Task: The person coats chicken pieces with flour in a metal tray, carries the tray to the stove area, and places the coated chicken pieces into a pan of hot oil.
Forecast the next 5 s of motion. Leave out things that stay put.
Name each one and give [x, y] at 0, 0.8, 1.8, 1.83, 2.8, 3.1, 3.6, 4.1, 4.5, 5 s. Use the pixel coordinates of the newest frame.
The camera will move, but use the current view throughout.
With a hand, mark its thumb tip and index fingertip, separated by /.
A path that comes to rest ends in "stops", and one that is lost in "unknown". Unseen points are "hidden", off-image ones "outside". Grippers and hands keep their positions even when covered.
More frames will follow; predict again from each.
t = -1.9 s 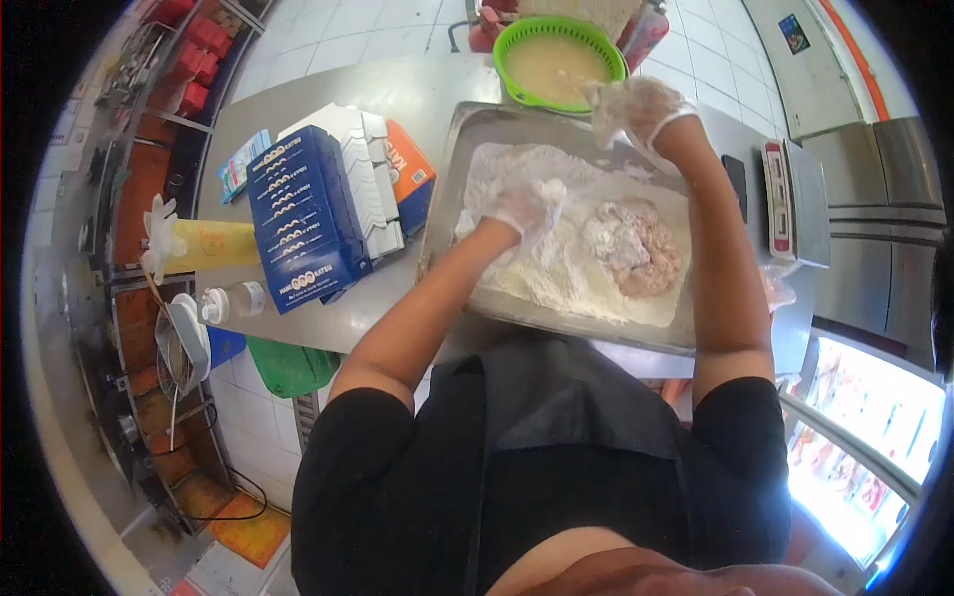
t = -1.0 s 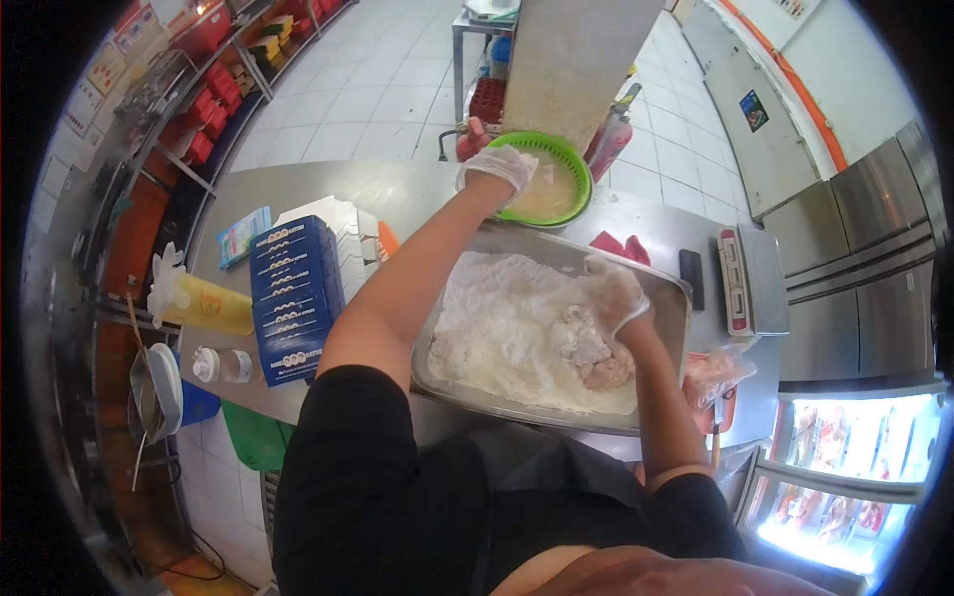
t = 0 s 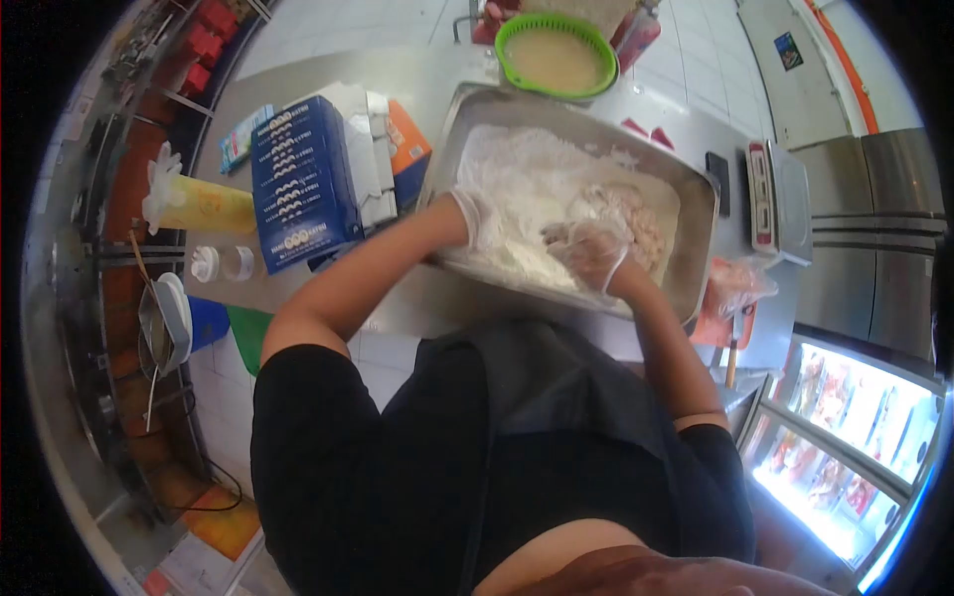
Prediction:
floured chicken piece: hidden [529, 181] [540, 169] [548, 165] [491, 202] [490, 198] [490, 196] [492, 194] [525, 167] [566, 170]
floured chicken piece: hidden hidden hidden hidden [578, 171] [571, 163] [560, 86] [536, 61] hidden hidden
left hand: [478, 242]/[470, 235] [520, 203]/[517, 200] [532, 183]/[544, 174] [537, 186]/[550, 177] [480, 218]/[496, 202] [478, 219]/[494, 200] [483, 223]/[493, 201] [486, 220]/[494, 200] [539, 165]/[545, 159] [556, 164]/[583, 171]
right hand: [559, 256]/[550, 243] [566, 186]/[563, 174] [571, 208]/[557, 210] [570, 202]/[554, 206] [582, 179]/[577, 173] [571, 170]/[567, 162] [575, 80]/[564, 66] [544, 51]/[547, 48] [526, 185]/[526, 174] [544, 173]/[536, 164]

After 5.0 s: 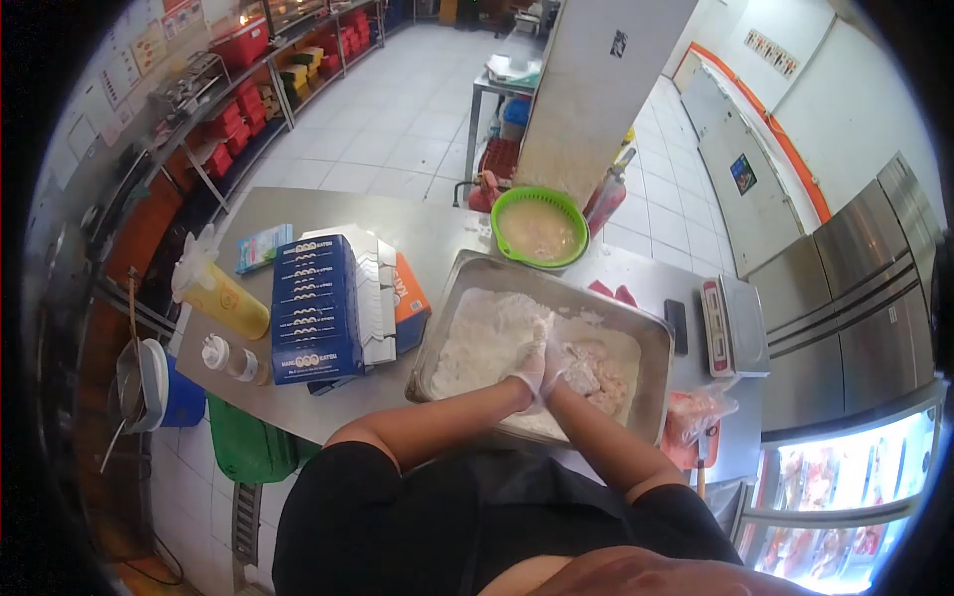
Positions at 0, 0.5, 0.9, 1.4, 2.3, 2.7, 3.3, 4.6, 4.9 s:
green plastic colander: [538, 226] [538, 226] [538, 226] [538, 226] [542, 225] [546, 224] [554, 212] [554, 203] [574, 176]
floured chicken piece: [543, 331] [557, 296] [578, 242] hidden hidden hidden hidden hidden hidden
left hand: [535, 326]/[557, 331] [505, 310]/[525, 324] [504, 332]/[507, 319] [516, 343]/[523, 341] [517, 364]/[520, 356] stops
right hand: [524, 333]/[517, 325] [544, 299]/[546, 294] [580, 243]/[584, 244] [524, 249]/[513, 268] [533, 234]/[518, 234] [545, 241]/[533, 238] [547, 264]/[557, 267] [567, 250]/[570, 253] [582, 238]/[585, 237]

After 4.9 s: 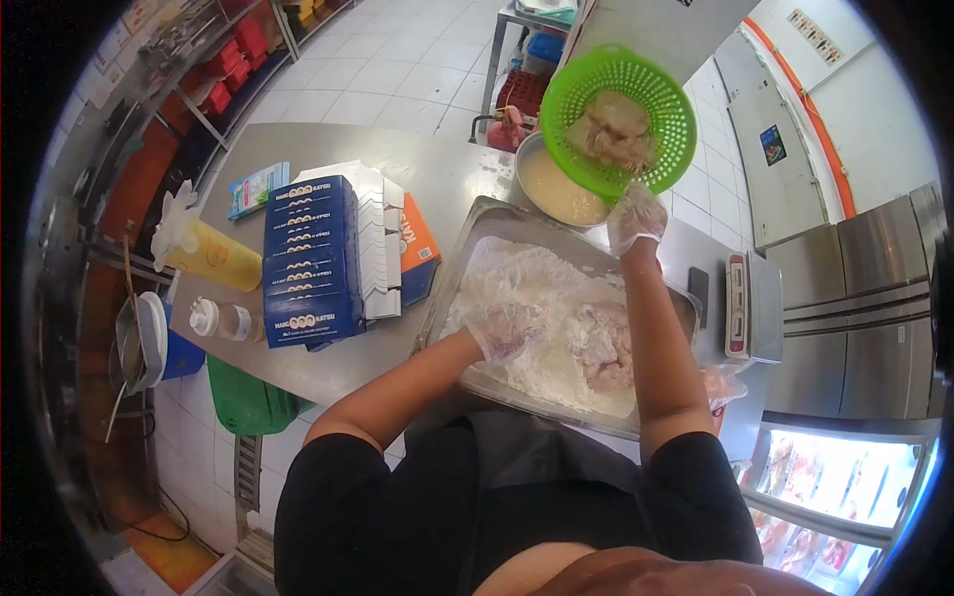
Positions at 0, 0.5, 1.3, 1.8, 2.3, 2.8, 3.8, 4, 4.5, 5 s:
green plastic colander: [617, 125] [605, 185] [627, 262] [579, 160] [592, 197] stops
pile of chicken pieces: [602, 344] [602, 344] [602, 344] [602, 344] [602, 344] [602, 344] [602, 344] [600, 358] [577, 322] [556, 327]
left hand: [537, 335]/[539, 324] [532, 327]/[538, 309] [526, 306]/[534, 289] [525, 305]/[516, 292] [508, 291]/[507, 305] [557, 296]/[554, 300] [528, 318]/[530, 309] [546, 336]/[548, 343] [543, 274]/[557, 286] [508, 376]/[504, 372]
right hand: [622, 198]/[625, 198] [635, 252]/[635, 247] [664, 313]/[665, 311] [595, 211]/[596, 194] [579, 287]/[575, 272] [601, 309]/[592, 300] [645, 321]/[643, 324] [618, 334]/[605, 338] [609, 324]/[608, 302] [558, 404]/[555, 404]

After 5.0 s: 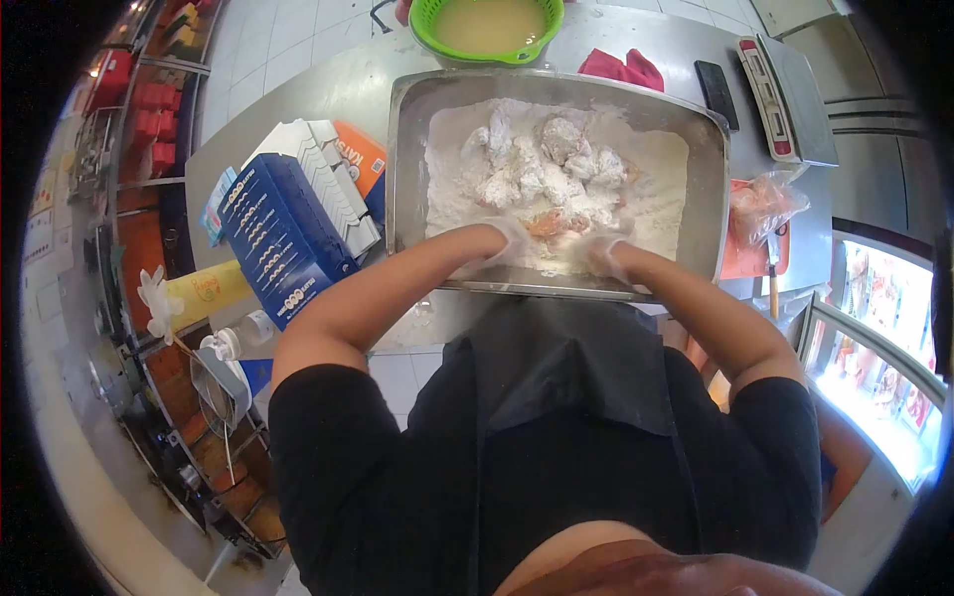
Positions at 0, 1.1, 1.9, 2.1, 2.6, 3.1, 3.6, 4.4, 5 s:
pile of chicken pieces: [552, 176] [551, 169] [553, 185] [549, 191] [549, 191] [553, 204] [555, 191] [542, 180] [553, 200]
left hand: [517, 251]/[514, 246] [512, 116]/[534, 130] [537, 163]/[559, 170] [489, 176]/[487, 172] [497, 260]/[494, 259] [527, 239]/[535, 230] [500, 158]/[508, 172] [509, 106]/[499, 109] [496, 184]/[503, 194]
right hand: [584, 264]/[583, 263] [576, 125]/[564, 133] [586, 160]/[569, 157] [638, 171]/[623, 154] [622, 279]/[620, 276] [580, 231]/[572, 232] [627, 153]/[609, 162] [563, 108]/[549, 101] [601, 157]/[591, 170]

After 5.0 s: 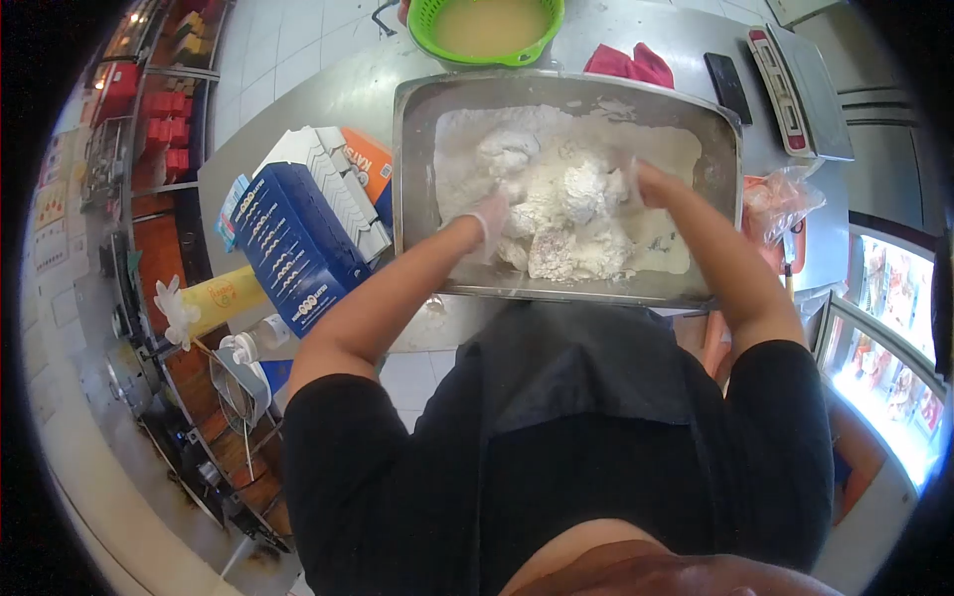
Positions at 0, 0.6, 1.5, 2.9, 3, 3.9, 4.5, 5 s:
pile of chicken pieces: [560, 203] [555, 184] [555, 184] [568, 178] [581, 180] [577, 181] [553, 194] [555, 207]
left hand: [505, 186]/[513, 195] [487, 175]/[479, 174] [466, 139]/[486, 153] [536, 126]/[570, 133] [554, 121]/[585, 127] [553, 157]/[562, 164] [520, 108]/[514, 104] [484, 185]/[485, 190]
right hand: [609, 157]/[600, 169] [645, 182]/[635, 165] [661, 150]/[652, 145] [584, 154]/[566, 164] [604, 164]/[588, 171] [581, 146]/[574, 131] [567, 122]/[555, 127] [610, 176]/[611, 181]

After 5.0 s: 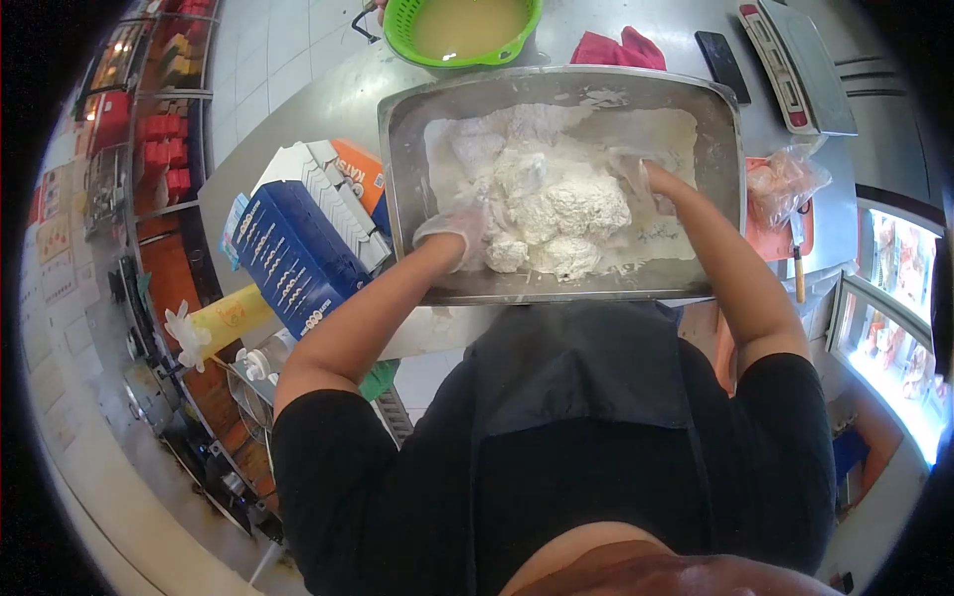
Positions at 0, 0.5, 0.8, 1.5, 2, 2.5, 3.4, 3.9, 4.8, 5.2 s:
pile of chicken pieces: [552, 206] [563, 183] [545, 188] [549, 179] [529, 178] [538, 176] [556, 200] [550, 178] [561, 181] [552, 179]
left hand: [478, 188]/[481, 192] [529, 138]/[564, 145] [481, 184]/[466, 182] [512, 178]/[551, 181] [435, 144]/[447, 150] [485, 102]/[499, 116] [518, 167]/[562, 182] [511, 149]/[530, 143] [506, 176]/[498, 160] [479, 202]/[474, 198]
right hand: [606, 169]/[608, 173] [581, 171]/[571, 173] [635, 203]/[630, 199] [577, 197]/[574, 192] [635, 134]/[638, 127] [547, 117]/[530, 120] [570, 159]/[554, 168] [584, 198]/[586, 189] [631, 190]/[627, 180] [675, 215]/[675, 216]

